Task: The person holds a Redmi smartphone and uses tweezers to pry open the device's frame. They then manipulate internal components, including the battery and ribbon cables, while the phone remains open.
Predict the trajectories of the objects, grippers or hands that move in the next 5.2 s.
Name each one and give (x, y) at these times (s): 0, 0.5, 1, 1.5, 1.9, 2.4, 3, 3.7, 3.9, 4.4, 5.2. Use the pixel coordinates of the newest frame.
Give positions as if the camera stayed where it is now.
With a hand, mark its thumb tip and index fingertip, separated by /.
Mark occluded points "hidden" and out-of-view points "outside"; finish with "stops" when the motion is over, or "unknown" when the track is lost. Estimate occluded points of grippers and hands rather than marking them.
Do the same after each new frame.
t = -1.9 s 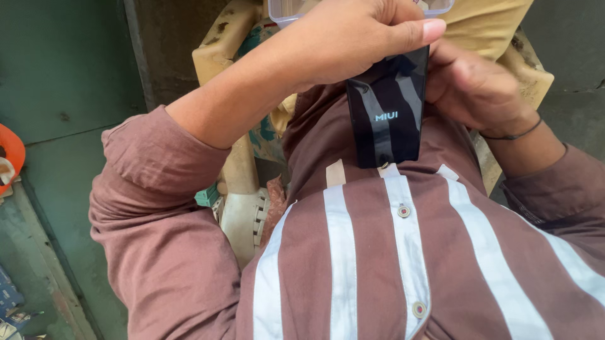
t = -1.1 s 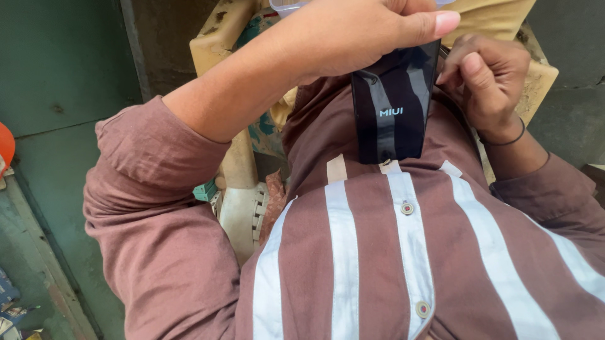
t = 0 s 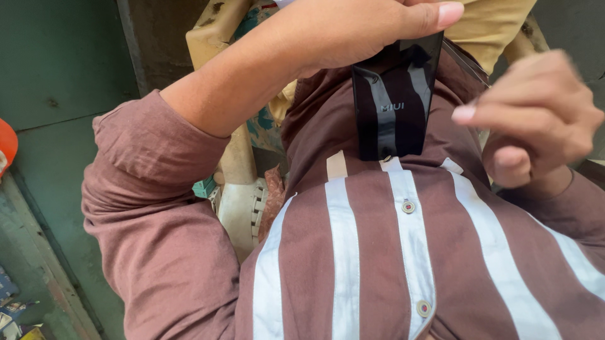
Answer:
left hand: (455, 9)/(432, 27) (454, 10)/(440, 22) (455, 13)/(431, 32) (448, 17)/(425, 35) (447, 11)/(427, 29) (454, 16)/(429, 57) (456, 13)/(432, 53) (453, 7)/(440, 33) (453, 7)/(433, 36) (454, 10)/(440, 29) (452, 11)/(433, 36)
right hand: (511, 157)/(470, 113) (524, 285)/(491, 254) (458, 304)/(450, 288) (540, 311)/(496, 254) (555, 58)/(494, 59) (476, 41)/(439, 66) (460, 53)/(431, 71) (449, 55)/(436, 72) stops

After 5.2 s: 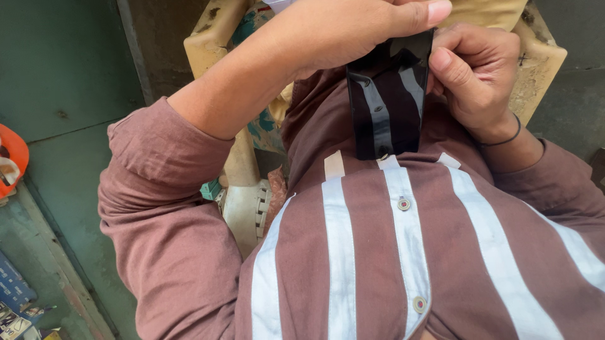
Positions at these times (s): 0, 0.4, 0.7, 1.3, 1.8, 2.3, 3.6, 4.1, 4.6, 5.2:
left hand: (441, 7)/(424, 32) (440, 6)/(428, 26) (442, 5)/(430, 24) (440, 8)/(428, 26) (440, 9)/(425, 29) (441, 10)/(422, 30) (449, 13)/(436, 28) (442, 16)/(440, 26) (449, 14)/(426, 39) (442, 20)/(393, 50)
right hand: (439, 51)/(429, 70) (439, 51)/(432, 73) (438, 48)/(430, 70) (440, 51)/(432, 73) (466, 43)/(437, 60) (471, 35)/(446, 57) (483, 8)/(476, 20) (443, 14)/(445, 12) (435, 42)/(450, 15) (459, 47)/(457, 30)

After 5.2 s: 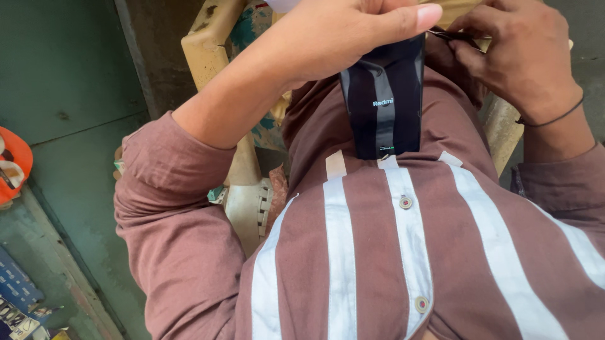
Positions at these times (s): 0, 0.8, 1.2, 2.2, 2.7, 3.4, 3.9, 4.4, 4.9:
black Redmi smartphone: (383, 96) (386, 106) (389, 106) (393, 106) stops
metal tweezers: (458, 36) (528, 57) (514, 87) (522, 92) (522, 97) (526, 102) (520, 104) stops
left hand: (433, 13)/(385, 46) (414, 38)/(356, 68) (415, 43)/(356, 73) (408, 47)/(357, 75) (407, 50)/(354, 77) (406, 53)/(366, 80) (405, 55)/(356, 79) stops
right hand: (455, 40)/(451, 23) (562, 35)/(569, 21) (548, 70)/(567, 58) (547, 79)/(562, 69) (545, 83)/(560, 74) (541, 81)/(553, 77) (543, 90)/(550, 87) (543, 94)/(549, 88) (537, 93)/(548, 90)

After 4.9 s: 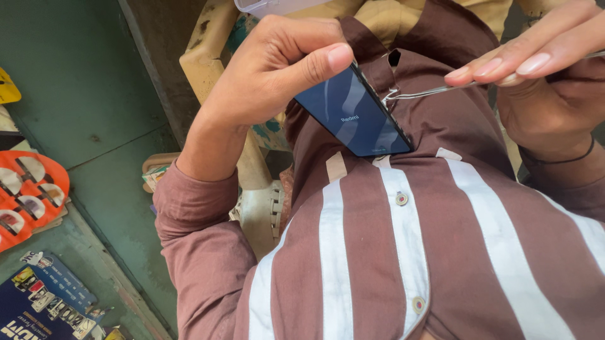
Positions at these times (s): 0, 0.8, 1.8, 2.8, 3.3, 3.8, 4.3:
metal tweezers: (493, 80) (494, 10) (507, 99) (505, 102) stops
left hand: (344, 53)/(309, 84) (344, 61)/(315, 84) (346, 61)/(314, 89) (350, 63)/(312, 86) stops
right hand: (516, 66)/(525, 62) outside (457, 95)/(500, 75) (457, 98)/(499, 81) stops

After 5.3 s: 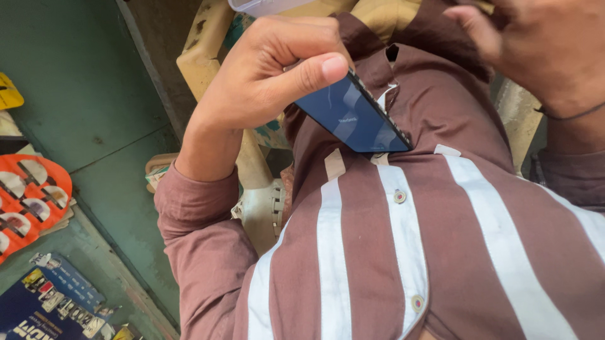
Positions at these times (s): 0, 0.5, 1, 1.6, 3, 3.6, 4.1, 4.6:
metal tweezers: (459, 35) (449, 17) (436, 17) (462, 51) (458, 58) (459, 57) (453, 59) (452, 60)
left hand: (339, 67)/(322, 90) (346, 69)/(321, 90) (343, 74)/(327, 94) (336, 76)/(329, 93) (331, 83)/(334, 94) (335, 83)/(339, 91) (335, 81)/(336, 92) (336, 81)/(333, 94)
right hand: (468, 26)/(490, 15) (446, 38)/(475, 28) (441, 40)/(464, 28) (449, 68)/(457, 48) (420, 78)/(428, 64) stops

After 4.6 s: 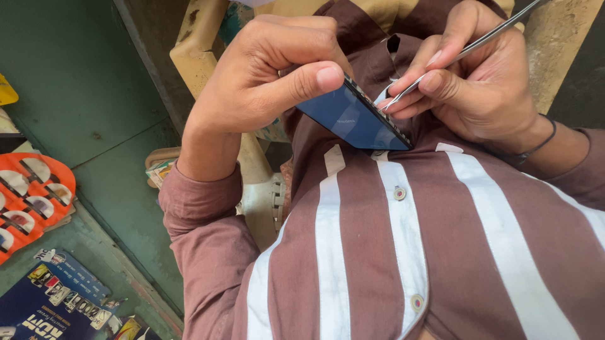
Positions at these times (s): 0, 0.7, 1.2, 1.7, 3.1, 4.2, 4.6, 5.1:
metal tweezers: (466, 50) (469, 51) (474, 54) (474, 54) (473, 57) (482, 56) (488, 58) (492, 62)
left hand: (340, 77)/(337, 91) (342, 80)/(336, 94) (342, 80)/(340, 93) (343, 80)/(342, 93) (339, 92)/(341, 97) stops
right hand: (429, 71)/(438, 57) (432, 73)/(440, 60) (433, 78)/(444, 60) (434, 75)/(444, 58) (429, 82)/(444, 64) (434, 81)/(452, 63) (433, 84)/(452, 64) (435, 85)/(454, 68)

